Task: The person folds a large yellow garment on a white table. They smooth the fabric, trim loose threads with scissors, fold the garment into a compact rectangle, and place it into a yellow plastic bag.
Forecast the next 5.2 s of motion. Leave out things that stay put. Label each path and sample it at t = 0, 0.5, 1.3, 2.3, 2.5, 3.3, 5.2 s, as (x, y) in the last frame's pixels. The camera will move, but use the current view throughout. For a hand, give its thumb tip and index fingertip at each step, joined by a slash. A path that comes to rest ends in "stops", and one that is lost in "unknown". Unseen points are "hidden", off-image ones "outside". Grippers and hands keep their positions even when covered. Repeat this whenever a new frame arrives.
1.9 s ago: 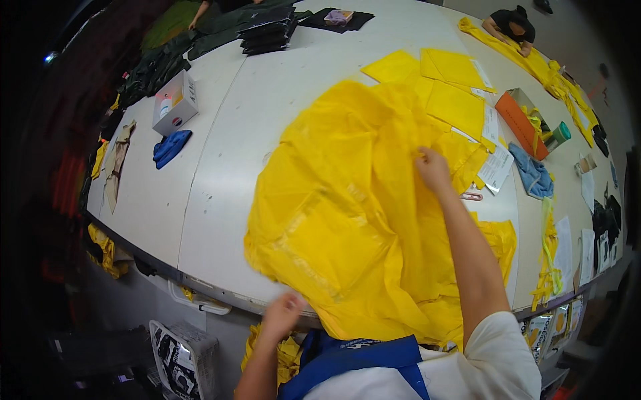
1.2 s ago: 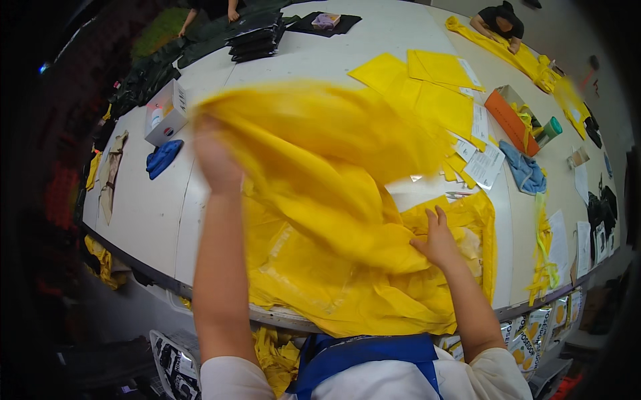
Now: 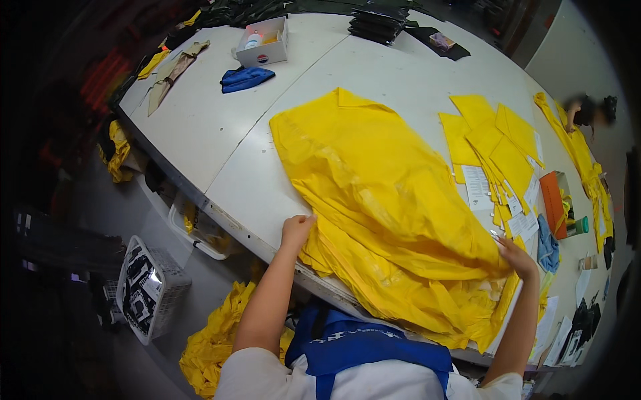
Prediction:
large yellow garment: (391, 215) (380, 228) (367, 236) (355, 245) (359, 242) (370, 262) (392, 258)
left hand: (310, 219)/(305, 220) (234, 257)/(225, 248) (323, 267)/(324, 252) (316, 270)/(313, 265) (319, 269)/(318, 265) (362, 271)/(362, 264) (360, 289)/(353, 282)
right hand: (500, 245)/(498, 237) (511, 222)/(512, 211) (332, 285)/(339, 265) (389, 239)/(381, 230) (396, 241)/(391, 232) (378, 255)/(374, 250) (361, 273)/(374, 260)

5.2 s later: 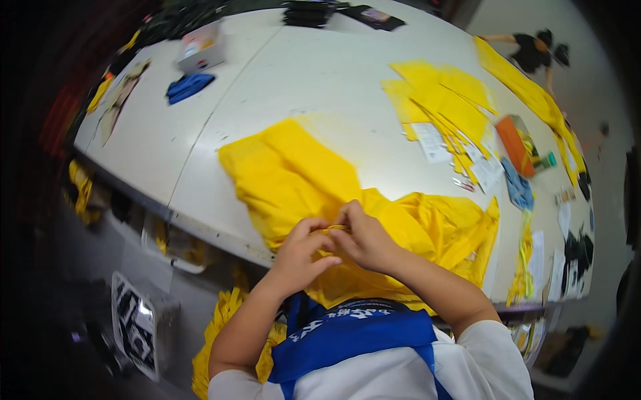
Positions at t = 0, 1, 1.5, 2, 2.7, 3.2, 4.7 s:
large yellow garment: (361, 215) (389, 204) (372, 203) (371, 203) (375, 201) (364, 229) (369, 231)
left hand: (336, 253)/(328, 247) (261, 139)/(265, 134) (249, 138)/(254, 137) (276, 180)/(276, 171) (253, 135)/(255, 141) (207, 176)/(195, 168) (339, 241)/(337, 231)
right hand: (334, 237)/(344, 220) (469, 236)/(478, 230) (467, 270)/(463, 265) (341, 244)/(338, 223) (408, 228)/(411, 233) (466, 274)/(469, 276) (464, 251)/(467, 248)

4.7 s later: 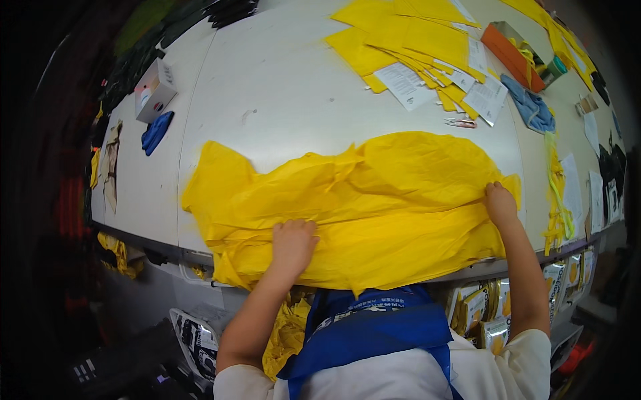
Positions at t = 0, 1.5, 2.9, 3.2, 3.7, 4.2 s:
large yellow garment: (356, 215) (321, 213) (289, 233) (288, 234) (264, 246) (289, 241)
left hand: (322, 239)/(317, 229) (274, 269)/(270, 264) (246, 255)/(227, 231) (254, 255)/(239, 230) (256, 265)/(250, 247) (306, 300)/(281, 303)
right hand: (481, 202)/(483, 198) (391, 226)/(391, 215) (293, 294)/(285, 289) (298, 298)/(293, 294) (279, 278)/(268, 275) (308, 279)/(296, 277)

